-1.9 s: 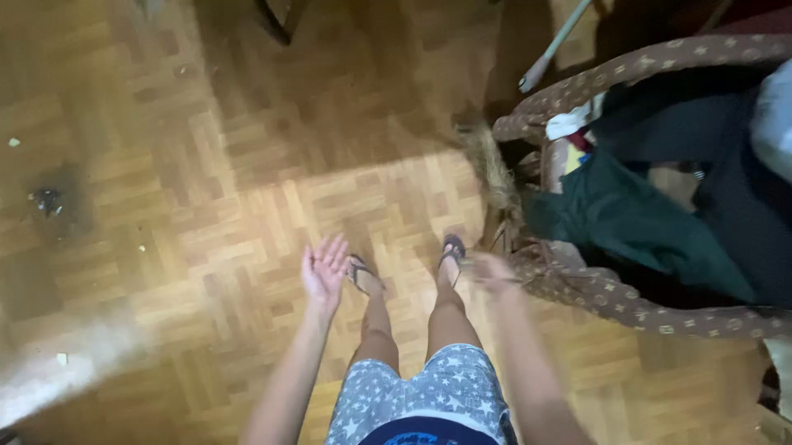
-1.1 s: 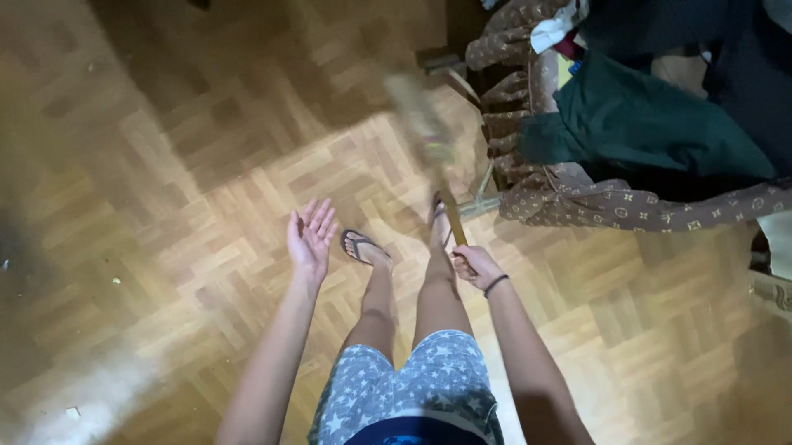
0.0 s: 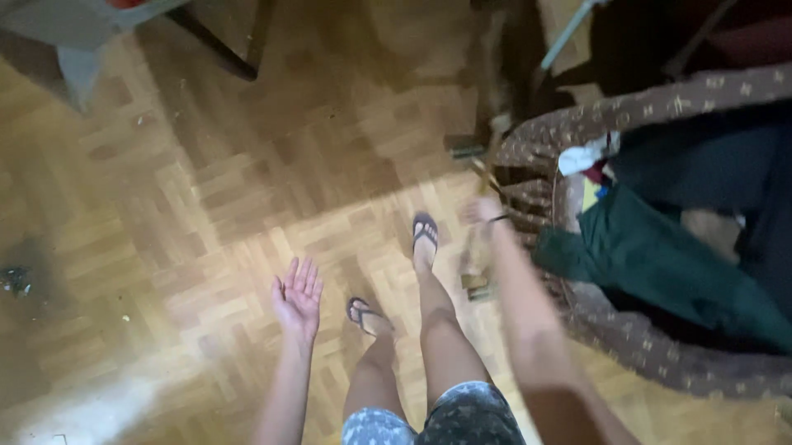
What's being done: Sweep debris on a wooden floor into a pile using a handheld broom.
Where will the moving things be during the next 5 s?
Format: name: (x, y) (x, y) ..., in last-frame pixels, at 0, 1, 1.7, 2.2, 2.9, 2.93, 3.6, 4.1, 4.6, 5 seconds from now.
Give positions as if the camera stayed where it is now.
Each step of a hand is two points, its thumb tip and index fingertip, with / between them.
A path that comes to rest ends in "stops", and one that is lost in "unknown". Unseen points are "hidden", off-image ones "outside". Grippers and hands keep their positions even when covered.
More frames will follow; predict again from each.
grass broom with wooden handle: (499, 127) (466, 141) (603, 40) outside (623, 48) (619, 56) (497, 98) (490, 79) (448, 97) (367, 171)
left hand: (274, 277)/(296, 259) (373, 146)/(392, 138) (439, 53)/(458, 60) (460, 24)/(475, 37) (495, 4)/(503, 17) (493, 10)/(499, 23) (408, 96)/(405, 100) (338, 170)/(339, 174) (343, 203)/(346, 203) (331, 230)/(333, 228)
right hand: (472, 197)/(461, 204) (458, 226)/(459, 235) (597, 102)/(596, 117) (628, 43)/(621, 54) (569, 119)/(562, 124) (562, 120)/(556, 126) (510, 163)/(507, 169) (464, 143)/(469, 154) (498, 177)/(503, 196) (395, 244)/(393, 250)

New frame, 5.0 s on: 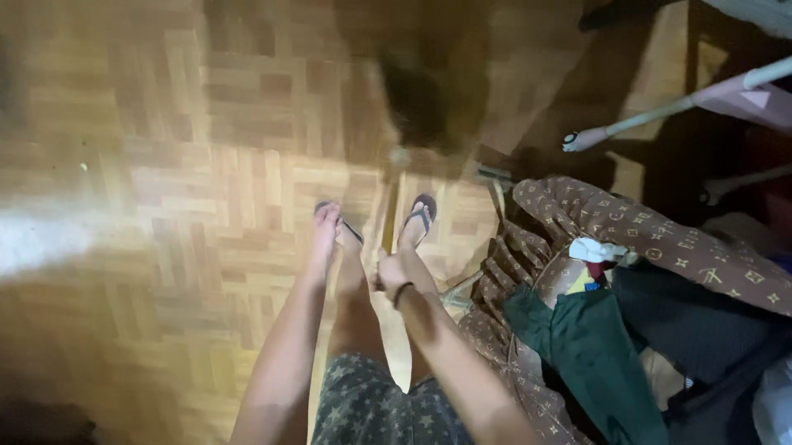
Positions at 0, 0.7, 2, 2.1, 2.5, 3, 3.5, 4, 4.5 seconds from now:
grass broom with wooden handle: (397, 161) (511, 18) (172, 192) (166, 172) (388, 90) (161, 170) (277, 74) (154, 104) outside
left hand: (336, 207)/(338, 203) (298, 221)/(304, 220) (217, 268)/(221, 261) (203, 272)/(214, 267) (180, 274)/(192, 265) (147, 279)/(161, 269) (164, 242)/(176, 232) (119, 199)/(130, 194) (112, 178)/(127, 173)
right hand: (390, 246)/(387, 250) (491, 67)/(479, 74) (242, 261)/(249, 262) (280, 236)/(285, 244) (409, 158)/(413, 162) (208, 259)/(211, 259) (323, 161)/(326, 163) (186, 191)/(190, 195) (238, 50)/(241, 55)

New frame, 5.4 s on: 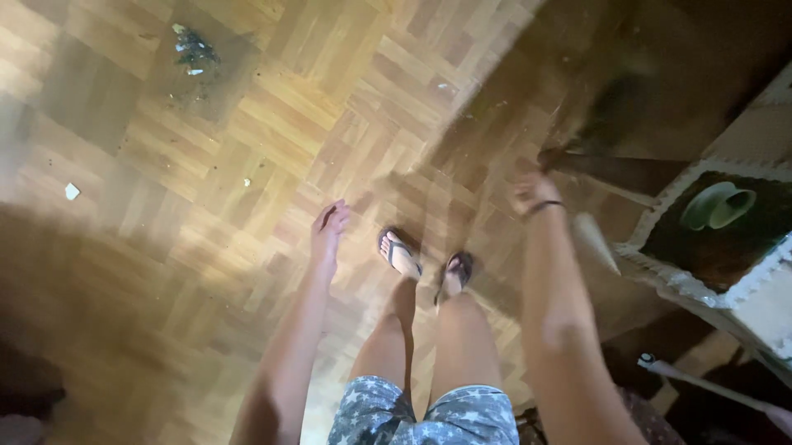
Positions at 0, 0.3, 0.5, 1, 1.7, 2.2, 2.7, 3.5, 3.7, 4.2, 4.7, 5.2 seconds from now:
grass broom with wooden handle: (572, 138) (426, 122) (398, 82) (713, 93) (489, 8) (633, 3) (297, 48) (304, 86) (171, 140) outside (211, 27) outside
left hand: (340, 211)/(342, 202) (346, 193)/(349, 188) (361, 159)/(364, 155) (432, 91)/(430, 93) (418, 56)/(417, 59) (344, 113)/(345, 115) (293, 151)/(298, 148) (234, 252)/(241, 244) (233, 249)/(239, 240) (217, 238)/(224, 231) (191, 152)/(200, 149) (167, 131)/(177, 130)
right hand: (526, 176)/(526, 181) (383, 237)/(385, 245) (429, 209)/(433, 212) (613, 119)/(611, 123) (502, 145)/(503, 154) (601, 22)/(602, 26) (423, 71)/(422, 76) (298, 152)/(300, 151) (217, 212)/(222, 208) (259, 8)/(264, 6) (205, 87)/(206, 81) outside

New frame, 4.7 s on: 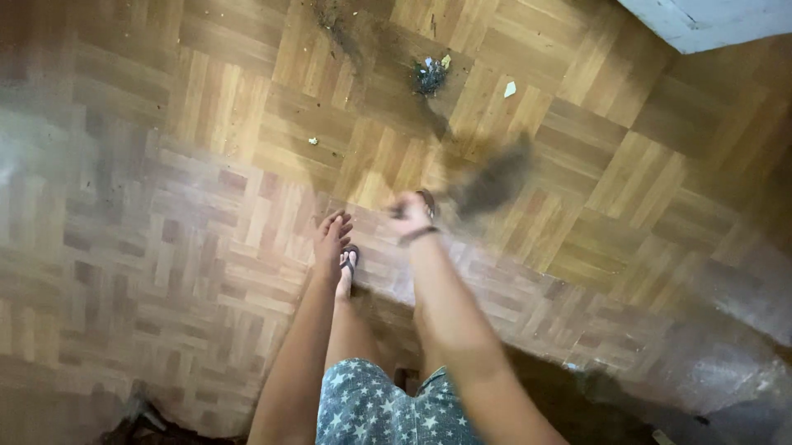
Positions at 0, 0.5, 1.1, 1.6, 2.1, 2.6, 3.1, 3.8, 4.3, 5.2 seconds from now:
grass broom with wooden handle: (448, 204) (479, 46) (587, 209) (492, 51) (668, 181) outside (711, 148) outside (629, 87) outside
left hand: (338, 218)/(342, 211) (352, 203)/(355, 196) (388, 174)/(391, 169) (400, 117)/(402, 114) (397, 85)/(399, 84) (405, 50)/(406, 52) (406, 56)/(407, 59) (435, 64)/(436, 63) (393, 97)/(394, 98) (386, 116)/(387, 113)
right hand: (398, 194)/(404, 198) (509, 196)/(513, 201) (549, 211)/(549, 216) (497, 194)/(496, 204) (633, 188)/(634, 199) (465, 125)/(468, 132) (656, 185)/(664, 195) (445, 13)/(454, 17) (589, 120)/(597, 122) (543, 73)/(557, 79)

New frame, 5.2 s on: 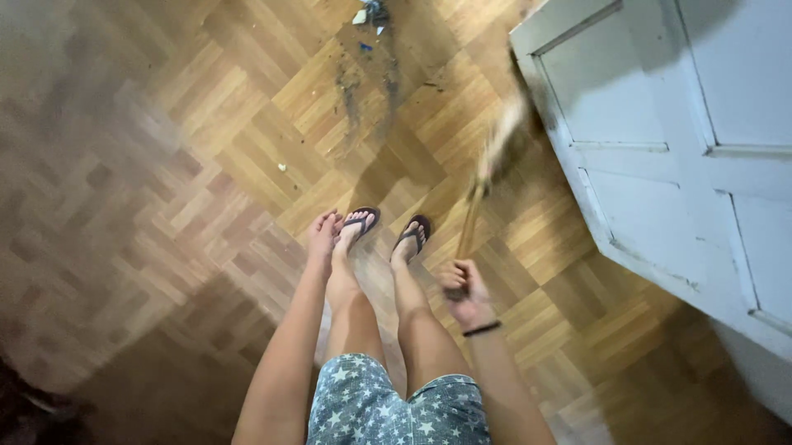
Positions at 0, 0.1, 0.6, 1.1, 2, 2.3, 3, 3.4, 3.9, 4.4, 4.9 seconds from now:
grass broom with wooden handle: (480, 185) (460, 206) (413, 126) (209, 338) (257, 209) (177, 321) (371, 96) (348, 82) (419, 126) (421, 98) (459, 20)
clump of dust and debris: (372, 12) (372, 12) (372, 12) (372, 12) (234, 136) outside stops
left hand: (331, 215)/(336, 210) (326, 218)/(331, 213) (293, 271)/(297, 262) (237, 378)/(242, 367) (270, 374)/(278, 361) (271, 373)/(276, 362) (271, 304)/(281, 296) (283, 254)/(292, 247) (282, 236)/(291, 232) (284, 215)/(295, 215) (291, 194)/(301, 193)
right hand: (460, 256)/(467, 267) (452, 237)/(451, 246) (391, 257)/(403, 265) (285, 388)/(291, 387) (315, 309)/(318, 306) (244, 386)/(246, 391) (462, 102)/(452, 110) (384, 220)/(381, 224) (503, 142)/(501, 151) (481, 221)/(483, 231) (451, 142)/(460, 149)

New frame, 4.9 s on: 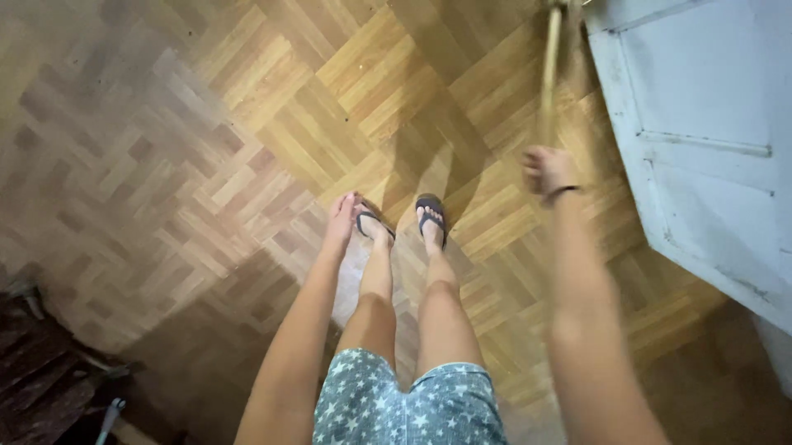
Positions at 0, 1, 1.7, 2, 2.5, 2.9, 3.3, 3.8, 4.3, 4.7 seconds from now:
grass broom with wooden handle: (556, 15) (247, 219) (46, 246) (110, 266) (241, 32) (195, 72) (191, 10) outside outside (0, 51)
left hand: (350, 195)/(359, 193) (249, 289)/(256, 282) (224, 301)/(224, 294) (215, 292)/(219, 288) (216, 216)/(221, 214) (188, 180)/(192, 177) (149, 208)/(153, 203) (82, 283)/(84, 276) (75, 296)/(89, 293) (82, 255)/(89, 249)
right hand: (527, 150)/(538, 159) (325, 188)/(322, 195) (110, 355)/(110, 362) (153, 238)/(161, 248) (328, 39)/(321, 56) (290, 118)/(294, 120) (244, 151)/(248, 157) (55, 275)/(51, 284) (37, 137)/(37, 140) (74, 116)/(72, 121)

